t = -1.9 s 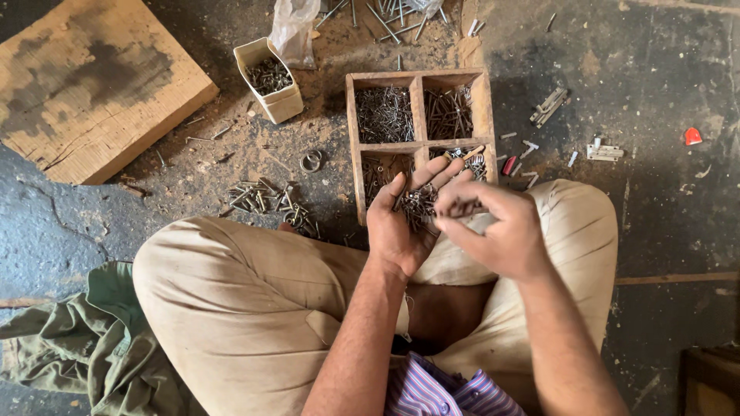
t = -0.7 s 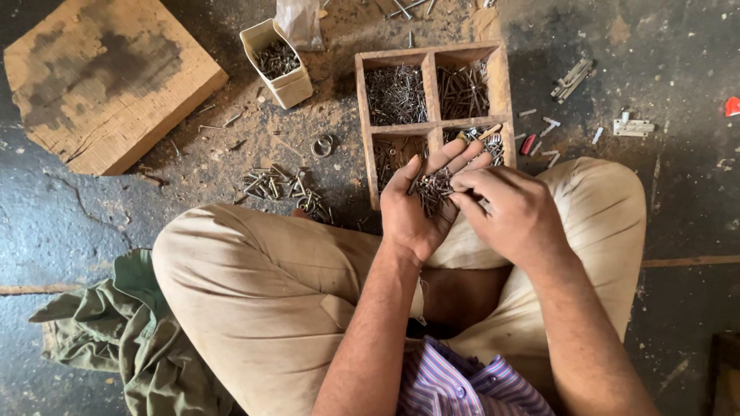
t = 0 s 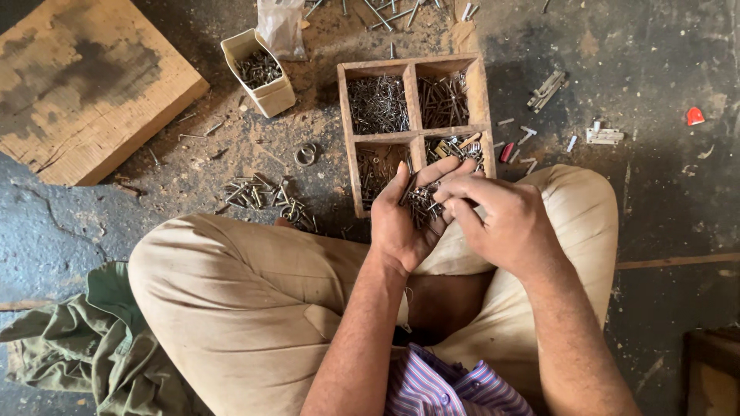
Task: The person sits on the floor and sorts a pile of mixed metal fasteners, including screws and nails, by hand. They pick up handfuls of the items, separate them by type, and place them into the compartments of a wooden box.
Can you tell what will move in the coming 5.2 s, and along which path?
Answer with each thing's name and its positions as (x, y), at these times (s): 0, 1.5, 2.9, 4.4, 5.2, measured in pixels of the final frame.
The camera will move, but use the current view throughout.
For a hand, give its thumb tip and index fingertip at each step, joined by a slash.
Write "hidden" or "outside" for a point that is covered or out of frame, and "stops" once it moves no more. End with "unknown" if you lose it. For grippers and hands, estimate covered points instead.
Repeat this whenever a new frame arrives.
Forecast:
handful of small nails and screws: (422, 203) (436, 209) hidden (417, 195) (395, 191)
left hand: (399, 162)/(456, 157) (409, 168)/(453, 171) (386, 153)/(451, 151) (375, 151)/(434, 156) (361, 158)/(410, 140)
right hand: (451, 199)/(446, 190) (426, 183)/(421, 150) (409, 185)/(406, 149) (439, 188)/(443, 165) (493, 173)/(494, 165)

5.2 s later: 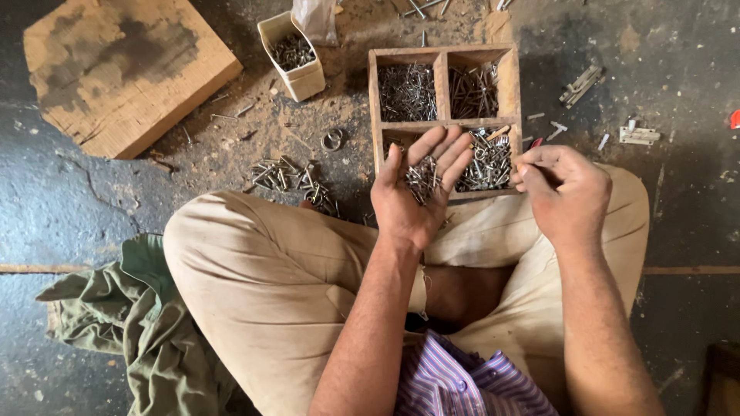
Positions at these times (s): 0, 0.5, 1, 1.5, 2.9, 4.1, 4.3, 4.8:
long silver nail: hidden hidden (433, 202) (460, 250) hidden hidden hidden hidden
left hand: (390, 144)/(441, 129) (390, 153)/(431, 125) (387, 153)/(427, 123) (388, 143)/(437, 115) (391, 149)/(440, 114) (381, 142)/(456, 111) (382, 142)/(457, 113) (373, 144)/(451, 112)
right hand: (524, 167)/(526, 158) (433, 206)/(446, 175) (449, 205)/(461, 179) (470, 233)/(470, 211) (447, 212)/(454, 188) (425, 183)/(417, 160) (436, 182)/(432, 163) (488, 206)/(492, 185)

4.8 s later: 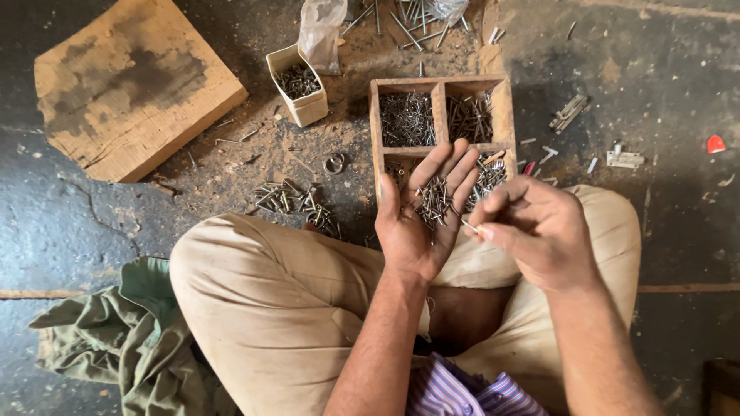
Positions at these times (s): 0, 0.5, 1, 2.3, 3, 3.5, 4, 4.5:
handful of small nails and screws: (434, 201) (436, 199) (429, 220) (441, 202) (435, 203) (440, 211) (443, 219) (444, 219)
left hand: (373, 173)/(447, 143) (379, 173)/(453, 145) (386, 174)/(456, 151) (392, 169)/(457, 152) (387, 168)/(452, 150) (391, 178)/(449, 161) (402, 177)/(470, 148) (399, 175)/(472, 148)
right hand: (486, 233)/(489, 213) (449, 221)/(445, 205) (440, 214)/(429, 201) (491, 198)/(504, 184) (510, 215)/(518, 195) (469, 214)/(472, 186) (456, 215)/(461, 194) (460, 219)/(463, 199)

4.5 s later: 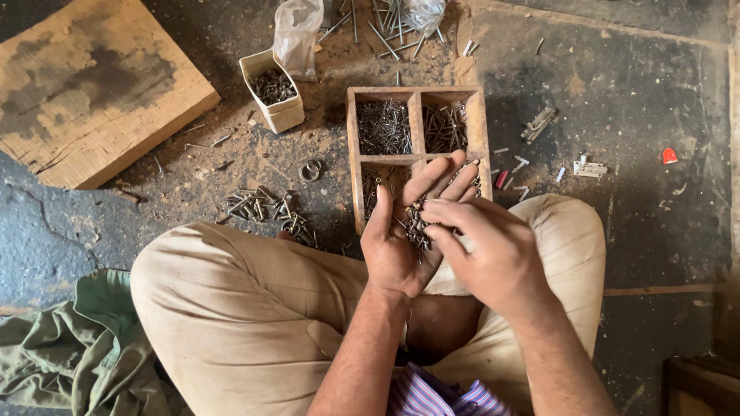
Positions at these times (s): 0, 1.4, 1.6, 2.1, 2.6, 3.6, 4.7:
right hand: (433, 226)/(435, 206) (463, 265)/(455, 223) (459, 237)/(461, 204) (429, 208)/(433, 190) (428, 211)/(435, 198) (430, 222)/(434, 215) (436, 238)/(438, 213)

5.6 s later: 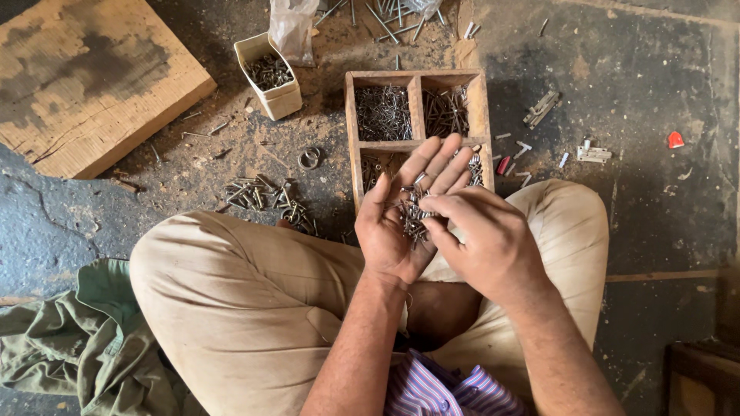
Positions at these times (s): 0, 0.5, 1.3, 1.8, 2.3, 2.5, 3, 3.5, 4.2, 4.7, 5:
left hand: (380, 170)/(436, 137) (382, 172)/(435, 140) (379, 171)/(431, 139) (369, 171)/(434, 139) (363, 171)/(432, 135) (366, 173)/(432, 134) (364, 173)/(431, 131) (369, 174)/(433, 136) (363, 172)/(426, 134) (360, 172)/(425, 133) (371, 179)/(429, 136)
right hand: (428, 220)/(431, 201) (432, 223)/(437, 208) (431, 239)/(432, 218) (480, 256)/(483, 233) (468, 253)/(474, 231) (447, 230)/(462, 200) (427, 220)/(433, 202) (415, 238)/(422, 216) (524, 129)/(558, 112) (460, 204)/(479, 173) (413, 251)/(423, 214)

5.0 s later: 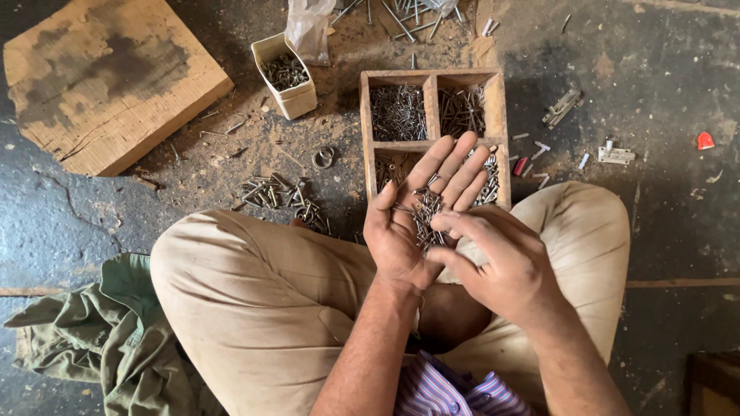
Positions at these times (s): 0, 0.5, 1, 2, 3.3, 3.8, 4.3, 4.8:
handful of small nails and screws: (427, 217) (424, 216) (425, 300) outside outside (348, 405) (351, 390) outside
left hand: (391, 179)/(452, 136) (392, 185)/(446, 137) (315, 314)/(414, 187) outside (230, 360)/(328, 273) (264, 347)/(346, 274) (252, 386)/(319, 295) outside/(260, 298)
right hand: (431, 253)/(442, 216) (447, 212)/(459, 192) (488, 199)/(428, 195) (217, 377)/outside (677, 318)/(484, 377) outside/(445, 409) (446, 244)/(378, 207) (388, 286)/(270, 313)

